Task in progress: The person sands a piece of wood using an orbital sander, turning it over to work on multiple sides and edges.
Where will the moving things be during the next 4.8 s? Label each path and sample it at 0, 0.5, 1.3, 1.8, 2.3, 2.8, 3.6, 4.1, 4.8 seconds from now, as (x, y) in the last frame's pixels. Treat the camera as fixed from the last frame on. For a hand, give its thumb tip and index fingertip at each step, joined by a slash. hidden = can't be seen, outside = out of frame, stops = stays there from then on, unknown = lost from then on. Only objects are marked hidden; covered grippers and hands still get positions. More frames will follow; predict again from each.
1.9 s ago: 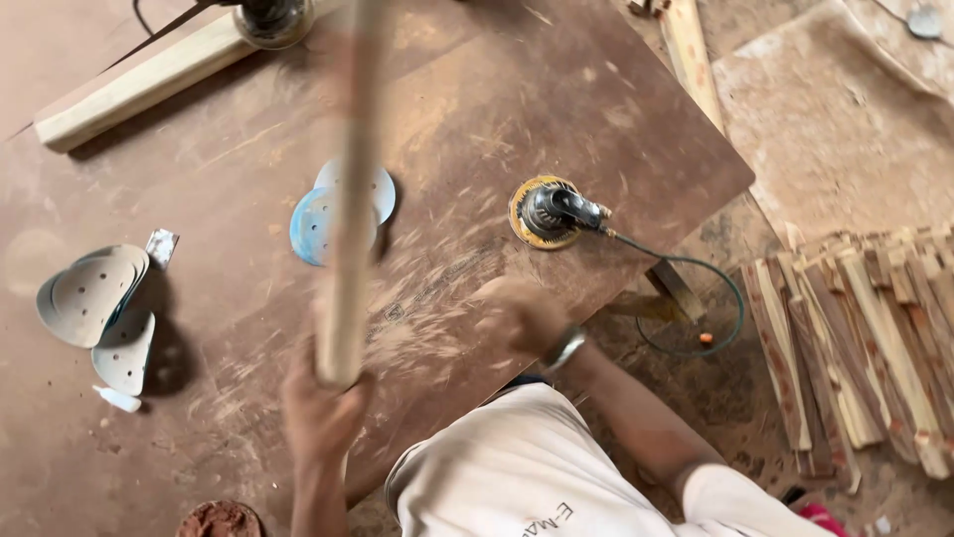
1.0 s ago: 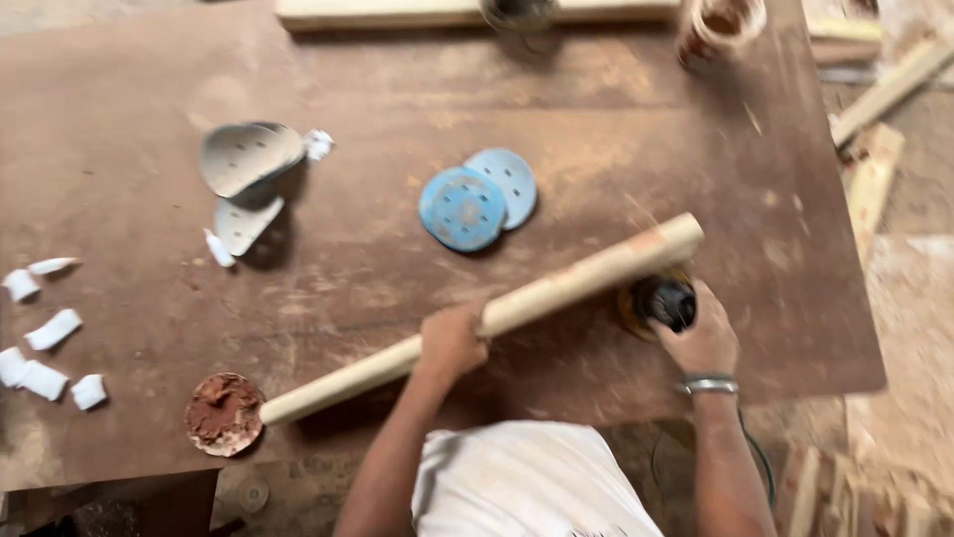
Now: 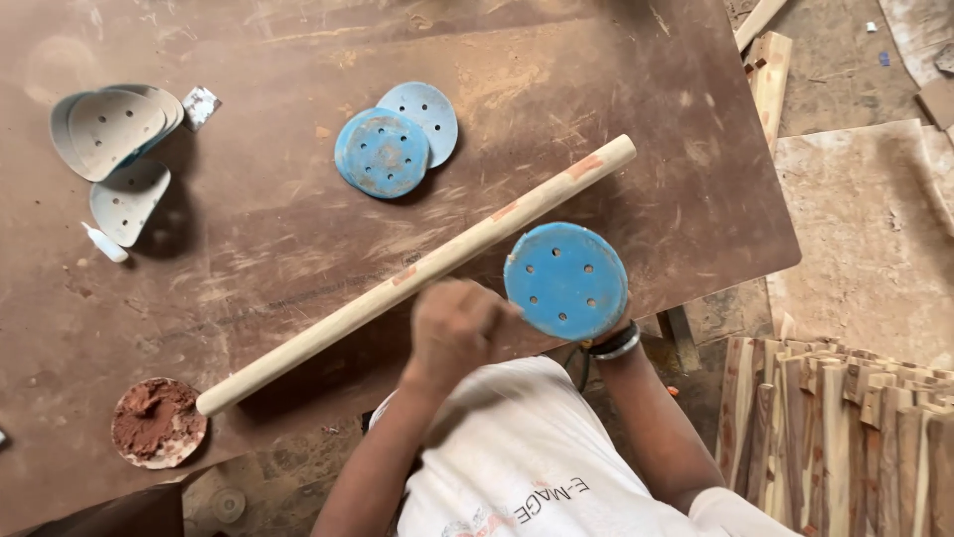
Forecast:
long pale wooden piece: (419, 274) (419, 274) (419, 274) (419, 274) (398, 283) (418, 272) (417, 268) (431, 272) (447, 270)
orbital sander with yellow pad: (568, 283) (555, 277) (584, 312) (466, 310) (363, 250) (358, 278) (381, 321) (390, 283) (413, 275)
left hand: (516, 304)/(494, 309) (569, 339)/(558, 336) (592, 360)/(577, 364) (373, 385)/(370, 384) (369, 329)/(309, 293) (366, 314)/(353, 314) (374, 315)/(361, 319) (390, 316)/(363, 316) (399, 317)/(368, 320)
right hand: (612, 280)/(568, 245) (610, 280)/(553, 252) (603, 316)/(584, 264) (490, 322)/(452, 252) (361, 257)/(348, 238) (360, 282)/(347, 257) (408, 342)/(379, 323) (394, 289)/(375, 267) (415, 279)/(393, 257)

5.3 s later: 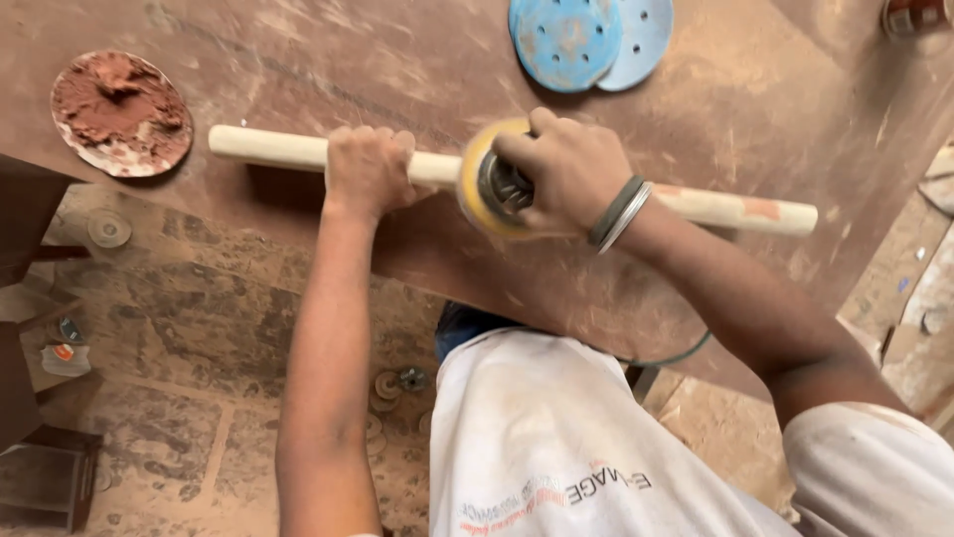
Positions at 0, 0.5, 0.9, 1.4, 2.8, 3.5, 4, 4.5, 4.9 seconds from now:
long pale wooden piece: (510, 179) (489, 185) (506, 201) (513, 192) (508, 205) (533, 192) (556, 196) (526, 179) (532, 187)
orbital sander with yellow pad: (510, 179) (536, 146) (540, 178) (570, 211) (576, 205) (559, 278) (580, 277) (582, 273) (587, 266)
left hand: (436, 189)/(401, 168) (409, 184)/(401, 167) (429, 196)/(401, 176) (444, 185)/(411, 175) (435, 193)/(410, 176) (433, 183)/(405, 161) (534, 278)/(496, 242) (580, 293)/(543, 238) (577, 287)/(569, 226)
right hand: (506, 210)/(507, 156) (528, 154)/(509, 132) (539, 191)/(528, 141) (568, 245)/(537, 228) (579, 237)/(567, 183) (565, 311)/(549, 275) (606, 294)/(650, 254) (757, 217)/(765, 222) (756, 227)/(759, 235)

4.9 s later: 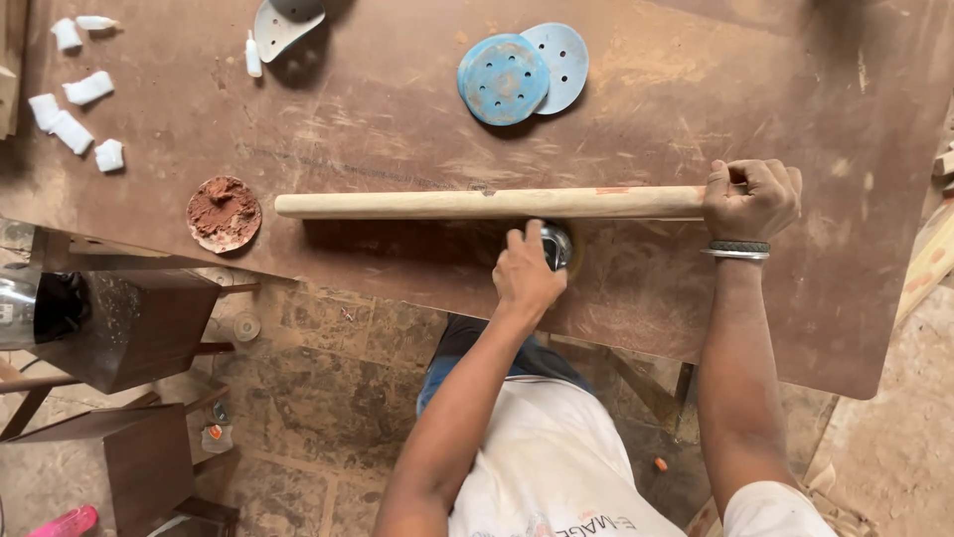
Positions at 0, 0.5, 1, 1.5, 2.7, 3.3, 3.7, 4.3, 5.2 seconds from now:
long pale wooden piece: (510, 203) (539, 207) (531, 242) (545, 255) (506, 269) (519, 260) (526, 254) stops
orbital sander with yellow pad: (550, 248) (472, 163) (524, 197) (495, 235) (548, 243) (530, 207) (542, 204) (582, 216) (551, 198)
left hand: (562, 271)/(536, 222) (459, 169)/(463, 106) (531, 197)/(542, 175) (492, 251)/(500, 230) (536, 294)/(579, 262) (521, 217)/(535, 196) (533, 221)/(549, 195) (567, 264)/(611, 239) (545, 210)/(565, 192)
right hand: (721, 169)/(726, 175) (755, 176)/(759, 183) (755, 194)/(744, 197) (750, 195)/(739, 187) (707, 214)/(724, 203) (726, 194)/(729, 181) (741, 195)/(716, 189) (733, 193)/(711, 189) (724, 191)/(701, 187)

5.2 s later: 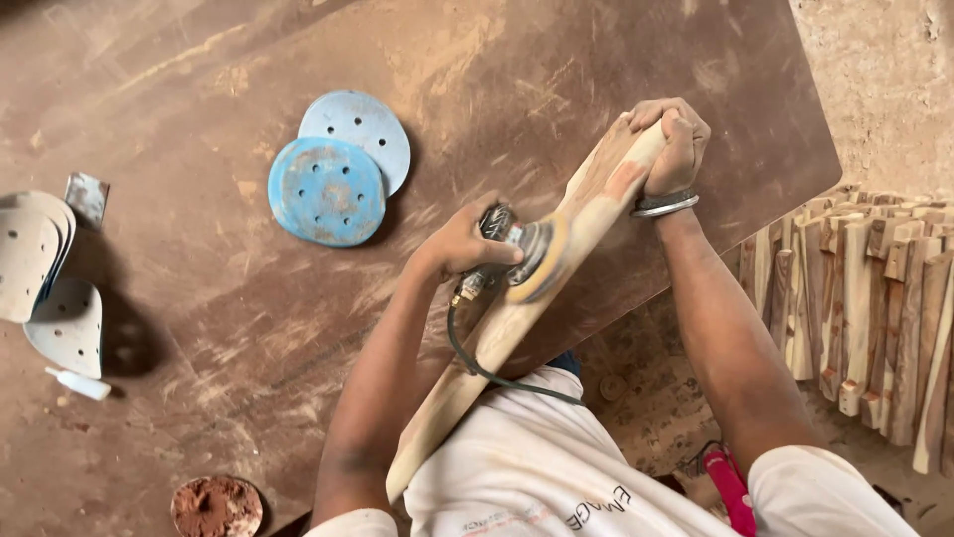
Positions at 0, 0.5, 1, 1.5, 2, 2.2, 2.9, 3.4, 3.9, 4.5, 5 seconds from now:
long pale wooden piece: (520, 301) (519, 307) (539, 305) (522, 318) (528, 334) (534, 332) (570, 324) (584, 309) (556, 287) (632, 320) (653, 305)
orbital sander with yellow pad: (514, 252) (548, 265) (579, 267) (525, 236) (571, 213) (590, 206) (583, 195) (592, 186) (612, 206) (582, 201) (583, 188)
left hand: (515, 259)/(513, 215) (540, 283)/(531, 218) (570, 301)/(591, 233) (525, 251)/(527, 205) (572, 228)/(555, 165) (588, 238)/(573, 167) (576, 222)/(570, 152) (585, 216)/(571, 149) (634, 248)/(665, 204) (586, 205)/(578, 158) (589, 211)/(565, 159)
right hand: (671, 117)/(643, 122) (673, 115)/(645, 118) (672, 106)/(639, 129) (675, 115)/(638, 133) (675, 117)/(635, 135) (675, 113)/(635, 130) (680, 118)/(633, 134) (675, 111)/(626, 128) (652, 89)/(617, 105) (688, 119)/(643, 134) (697, 124)/(643, 130)

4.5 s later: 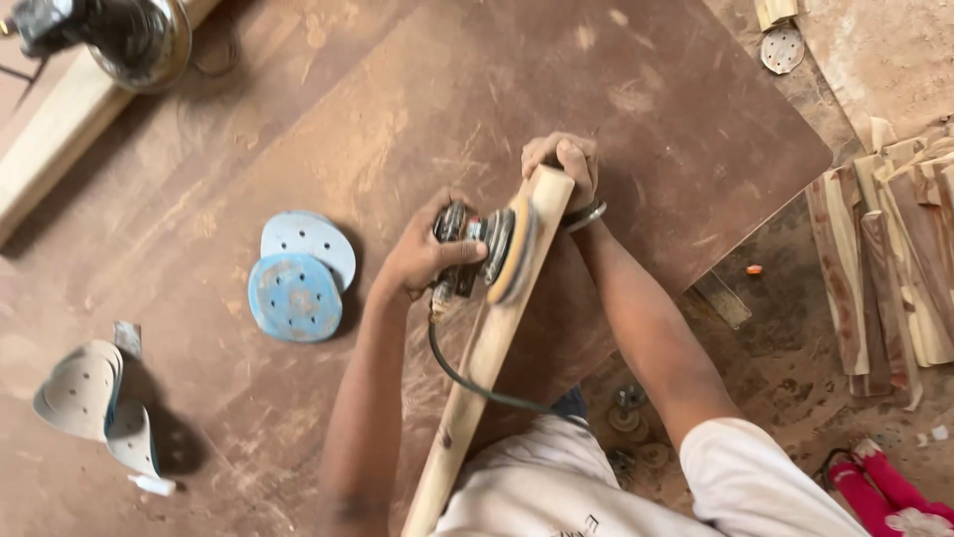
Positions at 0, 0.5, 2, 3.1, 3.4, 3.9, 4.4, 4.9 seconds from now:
long pale wooden piece: (486, 351) (489, 334) (503, 345) outside outside (457, 403) (429, 420) (418, 448)
orbital sander with yellow pad: (484, 246) (481, 235) (477, 232) (640, 308) (634, 220) (585, 231) (561, 200) (522, 192)
left hand: (485, 250)/(472, 211) (488, 254)/(461, 216) (476, 238)/(469, 198) (689, 429)/(658, 336) (574, 362)/(549, 320) (504, 333)/(487, 273) (521, 331)/(494, 278) (531, 327)/(498, 274)
right hand: (563, 148)/(535, 170) (570, 150)/(533, 168) (570, 145)/(534, 160) (610, 331)/(676, 290) (638, 244)/(667, 202) (581, 233)/(604, 203) (554, 229)/(571, 168) (505, 205)/(487, 159)

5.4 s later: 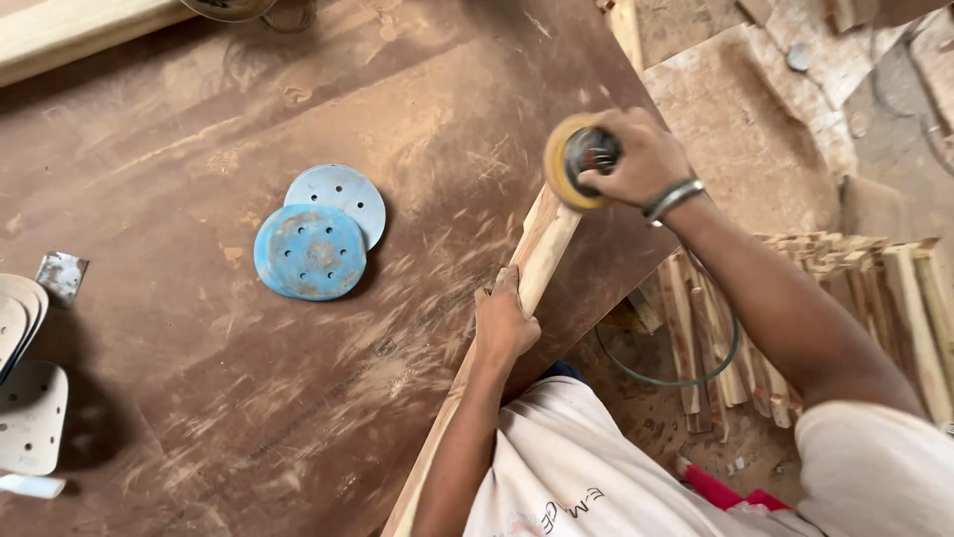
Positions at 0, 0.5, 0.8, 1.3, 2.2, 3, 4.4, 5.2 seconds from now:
long pale wooden piece: (470, 373) (523, 325) (506, 333) (498, 355) (486, 367) (504, 381) (588, 227) (601, 206)
orbital sander with yellow pad: (589, 158) (620, 207) (650, 172) (623, 135) (591, 175) (660, 147) (514, 204) (528, 189)
left hand: (527, 320)/(508, 265) (521, 308)/(506, 251) (516, 307)/(500, 251) (518, 303)/(506, 250) (517, 302)/(508, 251) (536, 293)/(510, 247) (516, 208)/(501, 174) (536, 197)/(515, 161)
right hand: (588, 178)/(600, 124) (612, 210)/(645, 174) (636, 192)/(674, 143) (608, 162)/(612, 112) (588, 195)/(585, 149) (642, 173)/(689, 105) (582, 169)/(552, 156) (574, 161)/(547, 157)

